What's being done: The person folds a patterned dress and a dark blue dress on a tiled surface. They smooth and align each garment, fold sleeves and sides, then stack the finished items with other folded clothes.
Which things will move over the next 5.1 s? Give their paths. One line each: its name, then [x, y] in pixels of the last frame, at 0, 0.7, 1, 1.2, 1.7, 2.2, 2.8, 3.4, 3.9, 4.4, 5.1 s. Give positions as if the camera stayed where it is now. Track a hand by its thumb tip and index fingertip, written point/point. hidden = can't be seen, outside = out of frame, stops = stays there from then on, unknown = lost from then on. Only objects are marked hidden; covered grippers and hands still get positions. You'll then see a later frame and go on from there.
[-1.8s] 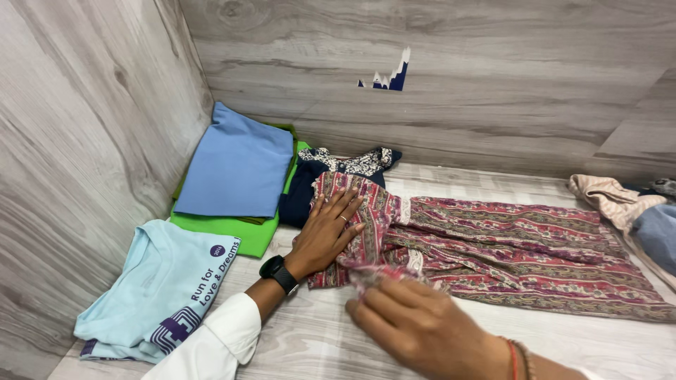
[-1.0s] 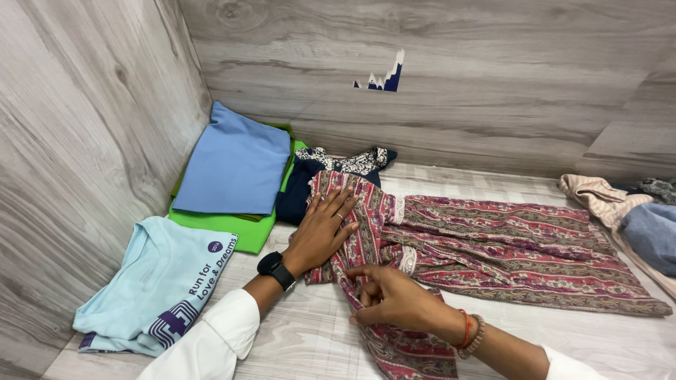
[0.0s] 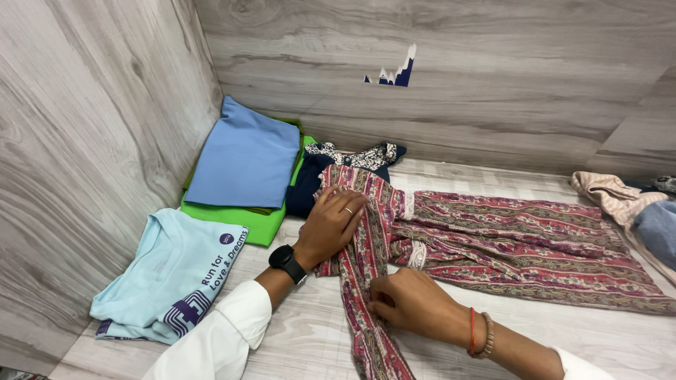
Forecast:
red patterned dress: [459, 241] [464, 237] [480, 238] [467, 253] [452, 248] [453, 245] [451, 250] [450, 256] [458, 244] [458, 243] [452, 245]
left hand: [363, 214]/[366, 198] [371, 226]/[381, 238] [360, 220]/[362, 222] [358, 203]/[356, 209] [364, 182]/[356, 183] [378, 158]/[368, 144] [449, 237]/[443, 217] [446, 240]/[446, 217] [448, 238]/[445, 218] [446, 236]/[445, 216] [458, 250]/[459, 223]
right hand: [371, 308]/[381, 305] [377, 263]/[383, 272] [403, 234]/[404, 238] [436, 244]/[449, 236] [478, 204]/[477, 214] [494, 199]/[500, 196] [457, 214]/[466, 215] [461, 224]/[473, 231] [497, 245]/[493, 217] [553, 232]/[596, 241] [553, 236]/[563, 231]

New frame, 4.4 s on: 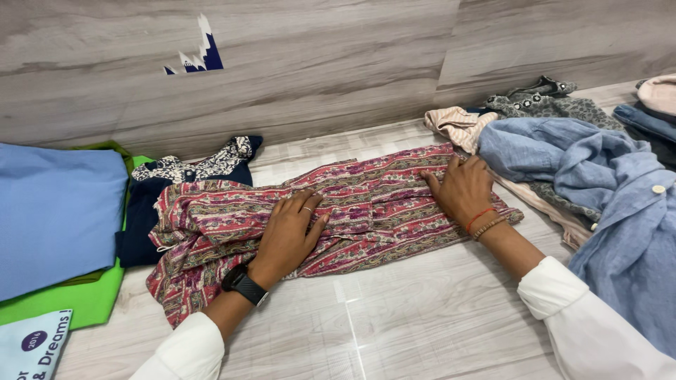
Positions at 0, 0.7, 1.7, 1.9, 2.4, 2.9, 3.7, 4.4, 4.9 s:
red patterned dress: [343, 216] [337, 221] [267, 233] [266, 231] [259, 228] [250, 233] [339, 218] [310, 234] [285, 237]
left hand: [324, 217]/[319, 196] [334, 232]/[331, 201] [235, 214]/[261, 203] [220, 193]/[187, 158] [301, 226]/[288, 201] [306, 229]/[287, 191] [329, 254]/[318, 214] [292, 220]/[275, 196] [241, 211]/[240, 204]
right hand: [423, 174]/[459, 171] [424, 178]/[431, 170] [292, 216]/[295, 188] [290, 219]/[295, 189] [310, 198]/[324, 181] [322, 201]/[335, 161] [385, 172]/[380, 132] [339, 165]/[331, 139] [335, 182]/[329, 159]

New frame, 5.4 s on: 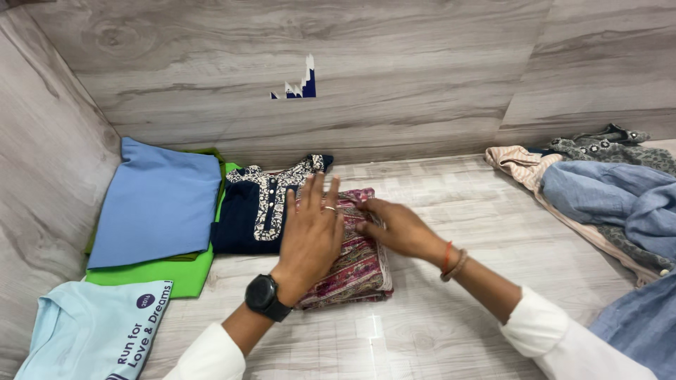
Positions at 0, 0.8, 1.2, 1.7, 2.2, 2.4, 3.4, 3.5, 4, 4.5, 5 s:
red patterned dress: [349, 253] [350, 255] [392, 232] [381, 266] [379, 277] [377, 276] [354, 256] [330, 228] [287, 180] [282, 185] [269, 184]
left hand: [340, 216]/[330, 181] [358, 226]/[349, 202] [337, 207]/[367, 247] [319, 207]/[346, 229] [353, 242]/[359, 237] [355, 252]/[358, 237] [319, 212]/[337, 189] [289, 183]/[305, 155] [274, 167]/[263, 153] [273, 175]/[264, 160] [269, 181]/[260, 162]
right hand: [363, 228]/[365, 213] [361, 223]/[362, 211] [393, 200]/[379, 173] [415, 293]/[352, 246] [358, 231]/[354, 203] [365, 230]/[362, 215] [383, 261]/[378, 246] [367, 227]/[365, 214] [297, 162]/[305, 154] [299, 150]/[318, 132] [273, 213]/[278, 175]

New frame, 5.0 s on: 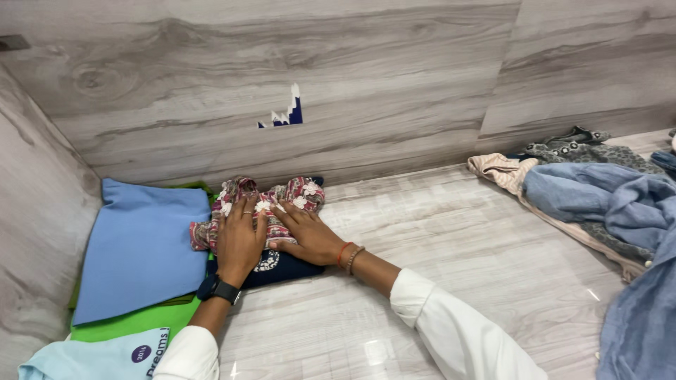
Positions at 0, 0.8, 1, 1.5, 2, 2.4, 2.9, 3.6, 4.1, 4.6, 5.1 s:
red patterned dress: [264, 216] [326, 216] stops
dark blue garment with white print: [518, 157] [518, 157] [518, 157] [518, 157] [518, 157] [526, 160] [545, 152] [461, 212] [361, 215] [363, 214] [352, 215]
peach striped garment: [504, 173] [504, 173] [504, 173] [589, 146] [581, 172] stops
left hand: [265, 214]/[253, 196] [379, 276]/[377, 237] [415, 289]/[411, 245] [403, 287]/[394, 255] [425, 272]/[411, 242] [436, 271]/[421, 241] [433, 272]/[418, 243] [462, 272]/[436, 219] [329, 165]/[341, 159] [246, 153]/[256, 143] [348, 185]/[350, 169]
right hand: [272, 247]/[273, 207] [410, 196]/[414, 171] [457, 180]/[465, 149] [579, 152]/[582, 141] [512, 144]/[508, 142] [521, 178]/[534, 167] [554, 161]/[562, 164] [443, 162]/[420, 166] [405, 248]/[385, 173] [420, 225]/[417, 209] [433, 272]/[388, 153]

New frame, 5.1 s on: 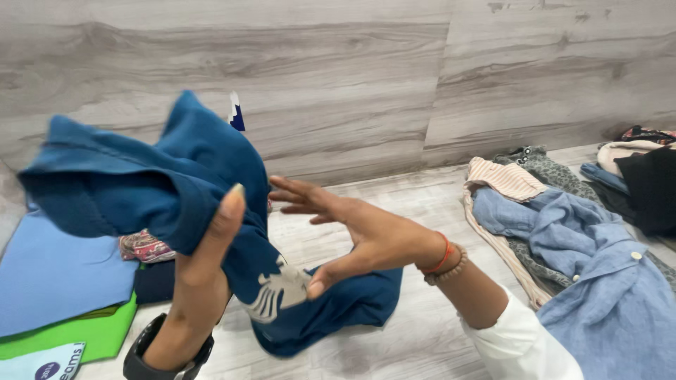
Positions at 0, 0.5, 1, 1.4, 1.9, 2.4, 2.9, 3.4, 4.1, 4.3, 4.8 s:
dark blue garment with white print: [243, 237] [322, 310] [303, 290] [297, 261] [352, 281] [346, 288] [333, 250] [245, 331] [220, 332] [238, 349] [248, 321]
left hand: [230, 208]/[243, 190] [264, 233]/[203, 126] [299, 248]/[295, 200] [197, 215]/[186, 163] [297, 280]/[272, 198] [277, 306]/[291, 260] [251, 318]/[247, 270] [212, 235]/[234, 232] [182, 228]/[166, 212] [218, 308]/[169, 261] outside
right hand: [314, 295]/[275, 175] [314, 301]/[299, 284] [310, 262]/[292, 236] [323, 232]/[332, 222] [328, 262]/[313, 243] [355, 310]/[349, 279] [375, 199]/[365, 192] [303, 290]/[297, 270] [308, 240]/[286, 250] [309, 274]/[296, 262] [296, 338]/[294, 331]

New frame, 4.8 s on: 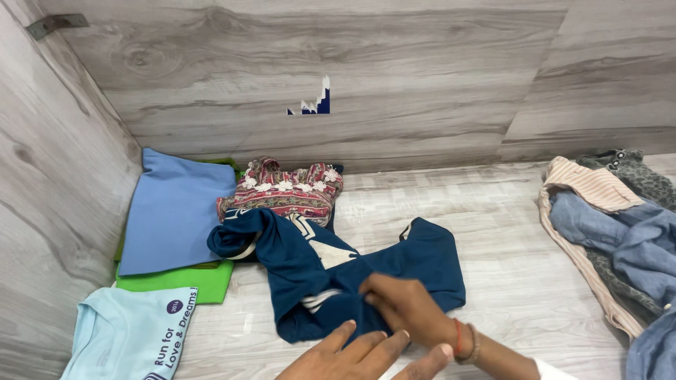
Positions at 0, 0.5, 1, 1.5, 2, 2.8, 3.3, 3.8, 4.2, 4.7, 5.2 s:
dark blue garment with white print: [343, 277] [381, 252] [366, 262] [355, 266] [358, 247] [396, 274] [383, 237] [532, 226] [419, 222] [367, 258] [367, 258]
left hand: outside/[430, 346] [346, 300]/[357, 223] [340, 307]/[363, 273] [339, 217]/[355, 204] [298, 166]/[311, 175] [397, 268]/[378, 183] [333, 223]/[322, 208] [467, 333]/[468, 282] [357, 322]/[340, 294] [312, 328]/[298, 286] [371, 306]/[354, 264]
right hand: [369, 299]/[366, 292] [432, 161]/[435, 152] [401, 281]/[381, 240] [365, 264]/[351, 206] [409, 204]/[409, 204] [407, 203]/[400, 217] [503, 137]/[486, 122] [656, 90]/[661, 57] [368, 51]/outside [318, 297]/[306, 249] [424, 264]/[421, 237]

